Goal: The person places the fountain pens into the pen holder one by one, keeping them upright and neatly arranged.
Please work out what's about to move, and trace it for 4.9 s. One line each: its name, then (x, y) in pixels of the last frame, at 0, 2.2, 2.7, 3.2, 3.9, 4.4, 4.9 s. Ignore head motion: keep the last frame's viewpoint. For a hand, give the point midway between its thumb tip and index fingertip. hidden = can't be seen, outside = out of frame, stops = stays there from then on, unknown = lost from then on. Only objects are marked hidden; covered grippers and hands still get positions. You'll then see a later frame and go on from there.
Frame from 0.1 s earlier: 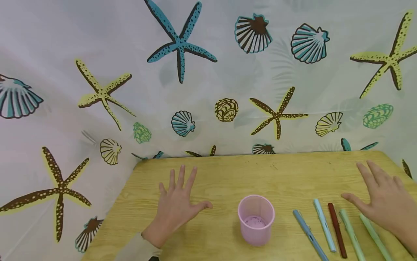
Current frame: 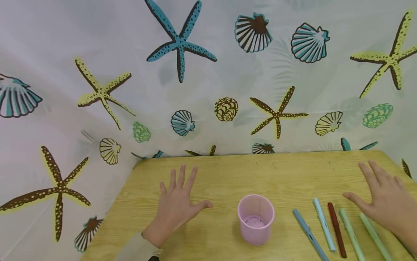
gray-blue fountain pen: hidden hidden hidden (390, 214) (376, 206) (360, 200) (342, 193)
left hand: (194, 178) (236, 195) (242, 198) stops

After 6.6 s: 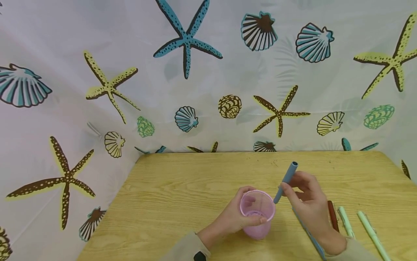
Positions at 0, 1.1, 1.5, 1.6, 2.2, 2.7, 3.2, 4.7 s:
gray-blue fountain pen: (285, 183) (270, 201) (263, 200) (251, 209) stops
right hand: (268, 174) (252, 190) (252, 190) (253, 191) (263, 191) (274, 193) (288, 196) (335, 207)

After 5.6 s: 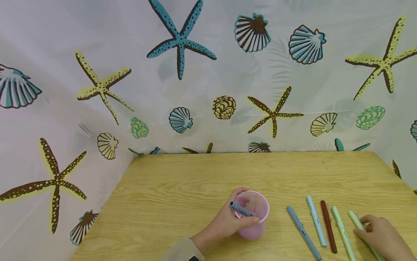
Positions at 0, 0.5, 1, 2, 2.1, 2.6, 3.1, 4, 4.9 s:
pale green fountain pen: (366, 236) (365, 235) (364, 231) (351, 219) (349, 218) (334, 212) (318, 205) (292, 195) (270, 188)
right hand: (329, 217) (330, 216) (330, 211) (318, 196) (316, 195) (304, 189) (293, 184) (271, 179) (253, 175)

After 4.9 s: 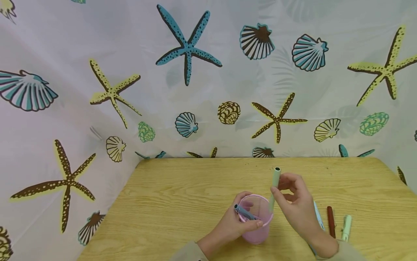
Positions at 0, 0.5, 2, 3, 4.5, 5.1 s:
pale green fountain pen: (274, 190) (268, 199) (250, 209) stops
right hand: (258, 178) (251, 187) (265, 197) (283, 201) (321, 206) (320, 212)

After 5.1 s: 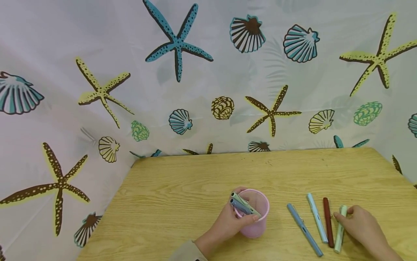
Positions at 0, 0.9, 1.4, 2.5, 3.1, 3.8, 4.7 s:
pale green fountain pen: (341, 229) (352, 231) (352, 224) (330, 206) (313, 197) (296, 190) (274, 182)
right hand: (315, 204) (322, 204) (323, 195) (308, 182) (298, 178) (282, 174) (262, 168)

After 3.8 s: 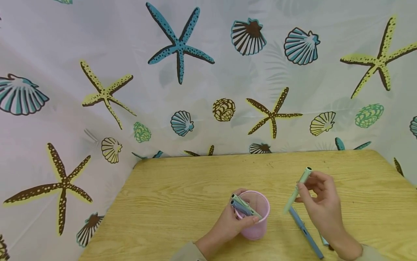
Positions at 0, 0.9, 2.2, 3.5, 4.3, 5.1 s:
pale green fountain pen: (296, 191) (274, 184) (255, 206) (244, 213) stops
right hand: (283, 175) (263, 169) (240, 193) (259, 188) (272, 190) (285, 188)

